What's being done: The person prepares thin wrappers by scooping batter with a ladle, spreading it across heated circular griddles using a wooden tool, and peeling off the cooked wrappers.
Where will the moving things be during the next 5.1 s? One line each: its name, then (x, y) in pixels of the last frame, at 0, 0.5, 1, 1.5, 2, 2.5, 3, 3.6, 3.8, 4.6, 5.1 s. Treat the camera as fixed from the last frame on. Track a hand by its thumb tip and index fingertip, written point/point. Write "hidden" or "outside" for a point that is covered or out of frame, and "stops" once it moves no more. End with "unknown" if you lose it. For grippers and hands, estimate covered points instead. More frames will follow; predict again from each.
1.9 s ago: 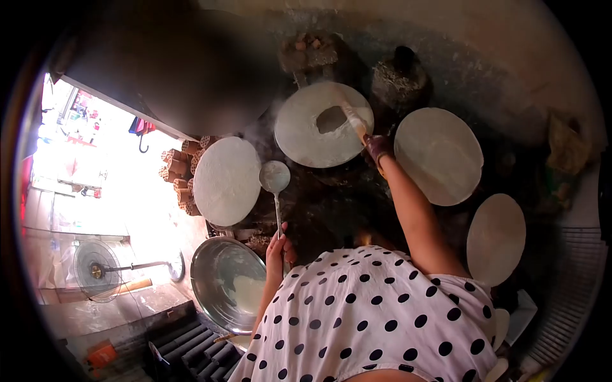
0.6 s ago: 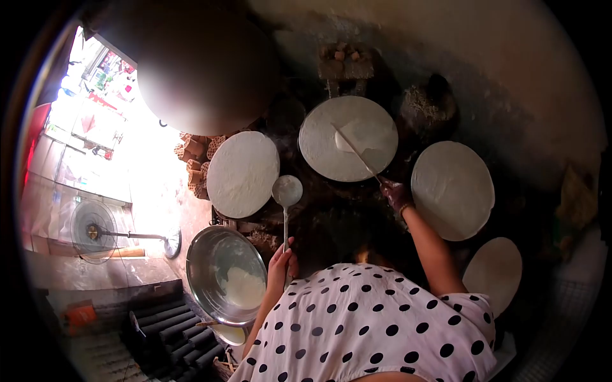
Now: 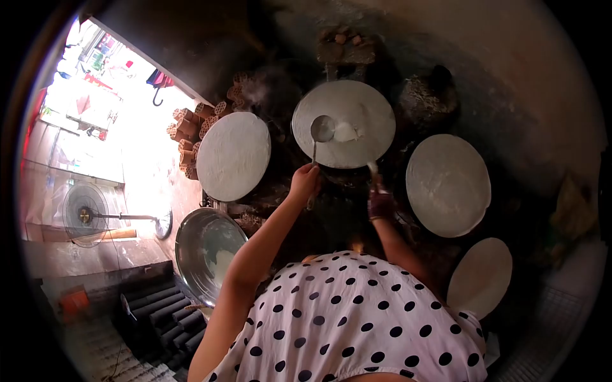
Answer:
metal ladle: (315, 151) (293, 157) (284, 216) (351, 225) (376, 212) (415, 225) (425, 285) (455, 310) (468, 311) (455, 308) (463, 320)
long wooden spreader: (374, 174) (336, 159) (351, 185) (405, 231) (476, 230) (482, 245) (460, 327) (496, 340) (465, 369) (466, 339) (422, 381)
left hand: (317, 166)/(323, 169) (285, 178)/(295, 170) (270, 231)/(283, 227) (320, 250)/(338, 247) (351, 245)/(362, 238) (381, 249)/(396, 248) (399, 291)/(404, 291) (435, 318)/(441, 318) (447, 320)/(453, 319) (434, 317)/(436, 313) (437, 323)/(443, 324)
right hand: (372, 187)/(377, 181) (351, 180)/(353, 172) (351, 225)/(358, 213) (395, 260)/(395, 264) (451, 229)/(448, 229) (439, 267)/(444, 268) (436, 305)/(439, 308) (486, 332)/(483, 329) (434, 363)/(439, 363) (451, 328)/(447, 327) (396, 369)/(394, 364)

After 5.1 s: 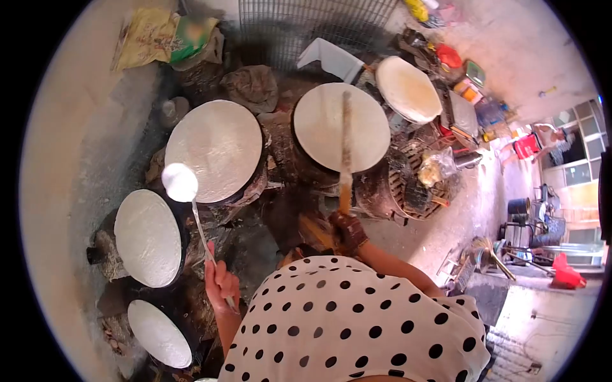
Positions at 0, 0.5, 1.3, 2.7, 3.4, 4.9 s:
metal ladle: (198, 220) (288, 188) (304, 201) (287, 191) (328, 140) (328, 364)
long wooden spreader: (346, 158) (392, 87) (335, 69) (375, 73) (384, 81) (314, 362)
thin round wrapper: (341, 127) (341, 127) (342, 127) (346, 128) (420, 79) hidden
left hand: (207, 264)/(212, 245) (284, 230)/(289, 215) (324, 234)/(319, 223) (303, 223)/(300, 210) (338, 170)/(335, 161) (333, 360)/(332, 357)
right hand: (332, 214)/(329, 215) (392, 126)/(390, 132) (366, 92)/(369, 91) (390, 111)/(392, 110) (420, 99)/(418, 101) (312, 350)/(310, 350)

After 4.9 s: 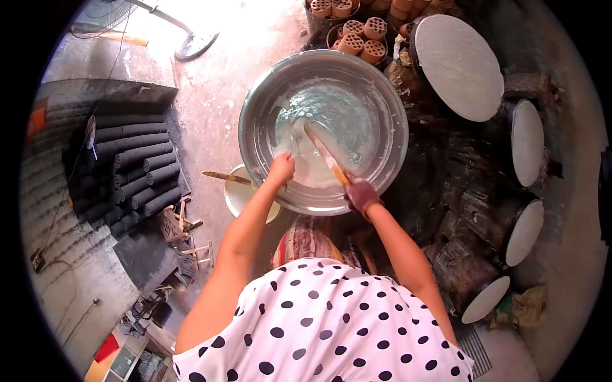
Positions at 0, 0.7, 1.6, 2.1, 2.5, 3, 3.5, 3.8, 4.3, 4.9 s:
metal ladle: (293, 145) (313, 177) (332, 239) (457, 328) outside outside outside (450, 378) (441, 363) (443, 374)
long wooden spreader: (327, 156) (336, 201) (399, 246) (438, 323) (369, 374) outside (390, 373) (389, 373) (401, 377) (404, 372)
left hand: (291, 159)/(294, 162) (308, 194)/(312, 189) (313, 249)/(326, 246) (438, 334)/(447, 324) outside/(414, 379) outside/(392, 381) (414, 378)/(416, 377) (447, 371)/(452, 371) (442, 359)/(440, 357) (443, 370)/(440, 368)
right hand: (348, 188)/(345, 178) (354, 239)/(354, 222) (403, 281)/(414, 273) (398, 341)/(407, 342) (334, 373)/(339, 375) (347, 381)/outside (382, 363)/(378, 363) (389, 359)/(387, 362) (401, 368)/(396, 366) (390, 368)/(391, 366)

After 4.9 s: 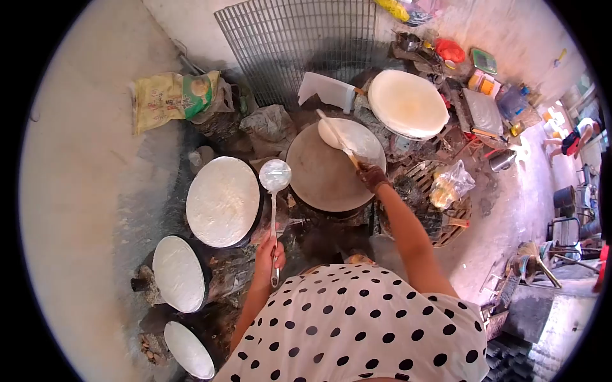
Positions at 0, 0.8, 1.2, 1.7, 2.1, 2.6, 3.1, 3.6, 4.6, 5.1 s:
metal ladle: (274, 207) (286, 227) (284, 233) (280, 234) (282, 245) (297, 265) (281, 278) (260, 301) (274, 275) (304, 253)
long wooden spreader: (341, 141) (342, 152) (342, 153) (330, 168) (336, 174) (336, 153) (331, 174) (326, 196) (368, 170) (368, 156)
left hand: (272, 237)/(278, 226) (288, 254)/(291, 242) (285, 257)/(290, 247) (284, 257)/(287, 247) (287, 266)/(289, 256) (304, 286)/(305, 277) (286, 301)/(288, 290) (262, 322)/(266, 312) (275, 301)/(280, 289) (304, 280)/(308, 267)
right hand: (359, 168)/(359, 162) (368, 177)/(370, 169) (372, 168)/(370, 161) (369, 179)/(370, 174) (375, 174)/(370, 166) (374, 165)/(371, 163) (370, 215)/(365, 208) (325, 227)/(328, 225) (379, 211)/(381, 212) (393, 183)/(391, 189)

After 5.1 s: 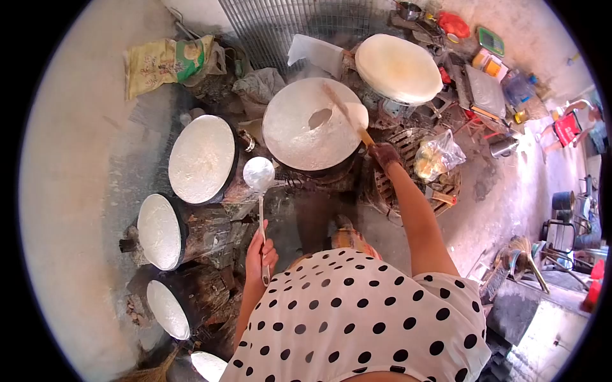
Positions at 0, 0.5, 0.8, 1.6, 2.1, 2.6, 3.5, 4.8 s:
metal ladle: (261, 207) (268, 204) (271, 207) (291, 161) (257, 193) (229, 224) (178, 261) (167, 251)
long wooden spreader: (349, 117) (323, 139) (334, 137) (315, 150) (332, 148) (334, 124) (212, 104) (197, 106)
left hand: (259, 235)/(265, 223) (264, 234)/(272, 222) (265, 236)/(274, 225) (293, 167)/(298, 165) (249, 210)/(259, 203) (229, 246)/(237, 234) (184, 280)/(188, 271) (173, 271)/(174, 259)
right hand: (374, 147)/(372, 153) (332, 166)/(332, 153) (349, 165)/(348, 158) (335, 190)/(332, 177) (351, 192)/(351, 180) (344, 161)/(348, 149) (242, 130)/(249, 127) (221, 117)/(228, 114)

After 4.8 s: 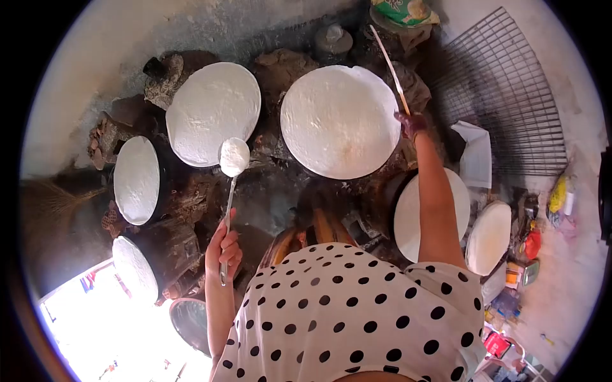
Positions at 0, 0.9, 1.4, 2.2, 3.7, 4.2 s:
metal ladle: (230, 194) (220, 203) (189, 212) (185, 236) (403, 221) (409, 224)
long wooden spreader: (391, 72) (420, 110) (310, 123) (307, 162) (500, 286) (488, 270)
thin round wrapper: (340, 121) (341, 120) (335, 124) (338, 127) (509, 242) (495, 242)
left hand: (222, 230)/(232, 214) (215, 251)/(223, 230) (194, 256)/(198, 236) (183, 264)/(189, 247) (374, 246)/(391, 236) (386, 243)/(400, 236)
right hand: (396, 113)/(400, 116) (388, 142)/(392, 138) (366, 161)/(362, 146) (370, 162)/(369, 155) (495, 272)/(490, 271) (468, 256)/(466, 255)

